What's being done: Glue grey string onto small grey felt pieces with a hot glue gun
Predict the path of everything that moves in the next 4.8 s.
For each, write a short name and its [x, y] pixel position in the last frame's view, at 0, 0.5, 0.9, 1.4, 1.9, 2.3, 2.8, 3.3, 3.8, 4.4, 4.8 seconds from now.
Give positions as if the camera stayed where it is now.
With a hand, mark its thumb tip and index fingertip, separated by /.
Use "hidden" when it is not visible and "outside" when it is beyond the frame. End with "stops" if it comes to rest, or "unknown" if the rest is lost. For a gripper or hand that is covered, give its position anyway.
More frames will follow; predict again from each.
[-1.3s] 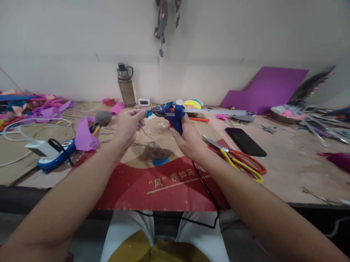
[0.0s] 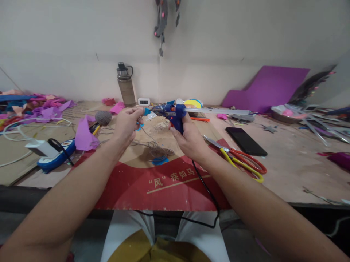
blue hot glue gun: [175, 114] [184, 123] [188, 128] [194, 130] stops
small blue felt piece: [147, 111] [146, 111] [153, 112] [154, 113] [156, 115] [157, 116] [157, 116] [158, 117] [161, 118] [160, 122] [160, 125]
left hand: [145, 110]/[142, 114] [144, 109]/[142, 113] [149, 113]/[150, 113] [149, 114]/[151, 113] [153, 114]/[152, 114] [155, 114]/[153, 115] [155, 115]/[153, 116] [156, 115]/[154, 116] [159, 117]/[158, 116] [160, 118]/[158, 121] [161, 124]/[161, 123]

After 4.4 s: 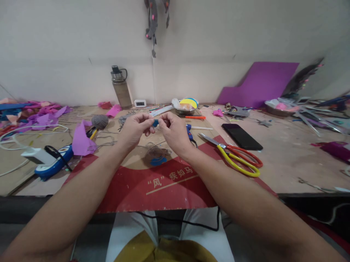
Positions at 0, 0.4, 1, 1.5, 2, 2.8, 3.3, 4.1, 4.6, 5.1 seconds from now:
blue hot glue gun: [189, 130] [189, 130] [189, 130] [189, 130] [189, 130] [189, 130] [179, 126] [166, 110] stops
small blue felt piece: [155, 123] [156, 126] [154, 125] [157, 127] [143, 117] [103, 100] [131, 105] [138, 111] [140, 113] [141, 112]
length of grey string: [156, 151] [155, 152] [155, 153] [155, 153] [155, 153] [150, 155] [146, 155] [149, 156] stops
left hand: [155, 120]/[154, 122] [156, 125]/[157, 124] [152, 124]/[153, 125] [157, 123]/[158, 125] [144, 115]/[143, 117] [102, 99]/[101, 100] [129, 103]/[129, 104] [135, 110]/[135, 111] [137, 110]/[136, 112] [138, 110]/[137, 112]
right hand: [160, 120]/[160, 124] [159, 122]/[161, 126] [156, 123]/[157, 124] [159, 122]/[161, 126] [156, 126]/[154, 129] [146, 136]/[147, 153] [181, 132]/[181, 134] [162, 124]/[161, 118] stops

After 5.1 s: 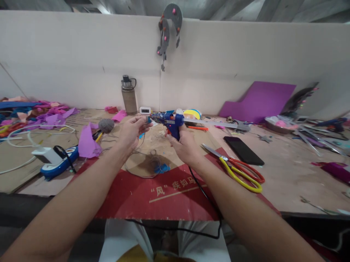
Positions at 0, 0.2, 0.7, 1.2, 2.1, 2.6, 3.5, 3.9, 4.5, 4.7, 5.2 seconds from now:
blue hot glue gun: [173, 121] [173, 121] [173, 121] [173, 121] [173, 122] [172, 121] [173, 121] [174, 120] [180, 134] [192, 136] [192, 136]
small blue felt piece: [149, 119] [149, 120] [148, 119] [148, 119] [147, 118] [150, 120] [148, 119] [147, 119] [155, 123] [159, 126] [161, 129]
left hand: [147, 117]/[146, 119] [147, 117]/[146, 119] [147, 117]/[146, 119] [146, 116]/[145, 119] [145, 116]/[145, 118] [148, 117]/[147, 120] [146, 117]/[145, 118] [144, 116]/[144, 117] [154, 124]/[155, 124] [156, 127]/[157, 126] [161, 127]/[159, 128]
right hand: [168, 135]/[167, 127] [169, 135]/[168, 128] [169, 135]/[168, 129] [169, 135]/[168, 129] [168, 136]/[168, 129] [168, 135]/[168, 129] [168, 135]/[168, 128] [169, 133]/[169, 127] [183, 134]/[185, 135] [167, 130]/[172, 126] [165, 131]/[167, 129]

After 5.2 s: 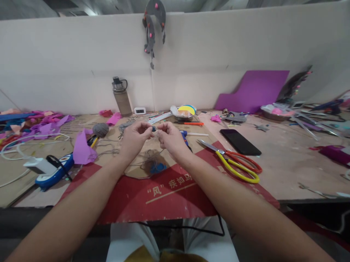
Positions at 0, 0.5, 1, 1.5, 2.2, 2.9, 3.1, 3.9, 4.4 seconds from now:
small blue felt piece: [154, 130] [155, 130] [155, 131] [155, 131] [156, 132] [157, 135] [155, 132] [156, 131] [158, 136]
left hand: [153, 128]/[152, 129] [155, 128]/[154, 128] [156, 130]/[155, 131] [154, 128]/[153, 131] [156, 128]/[154, 131] [157, 134]/[157, 135] [155, 130]/[154, 132] [157, 129]/[155, 132] [157, 130]/[158, 135]
right hand: [157, 131]/[159, 128] [159, 128]/[158, 129] [159, 128]/[159, 130] [158, 128]/[159, 134] [158, 129]/[159, 132] [160, 133]/[160, 135] [159, 134]/[159, 134] [158, 129]/[160, 128] [161, 132]/[163, 136]

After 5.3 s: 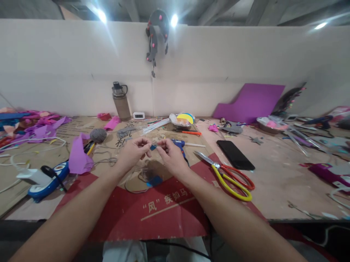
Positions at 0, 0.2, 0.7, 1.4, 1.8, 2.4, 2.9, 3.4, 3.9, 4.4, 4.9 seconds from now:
blue hot glue gun: [179, 145] [179, 145] [179, 145] [177, 132] [168, 131] [161, 137] stops
small blue felt piece: [153, 147] [150, 143] [145, 137] [144, 137] stops
left hand: [153, 144]/[151, 146] [150, 141]/[148, 142] [145, 135]/[141, 137] [143, 135]/[142, 139] [141, 134]/[141, 137] stops
right hand: [158, 146]/[158, 146] [157, 148]/[157, 152] [152, 152]/[153, 158] [176, 144]/[177, 140] [166, 143]/[166, 135] [162, 149]/[160, 140] stops

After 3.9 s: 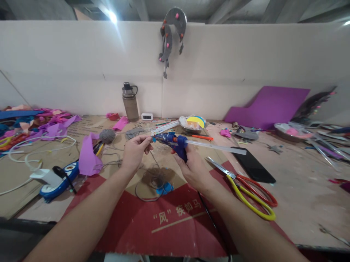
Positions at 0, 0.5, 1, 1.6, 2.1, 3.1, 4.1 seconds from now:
blue hot glue gun: [176, 142] [176, 142] [176, 142] [187, 136] [189, 142] [193, 155] [193, 155]
right hand: [176, 154]/[174, 146] [176, 154]/[174, 146] [176, 154]/[174, 145] [182, 147]/[184, 145] [175, 144]/[179, 142] [161, 140]/[163, 145] [160, 141]/[163, 138]

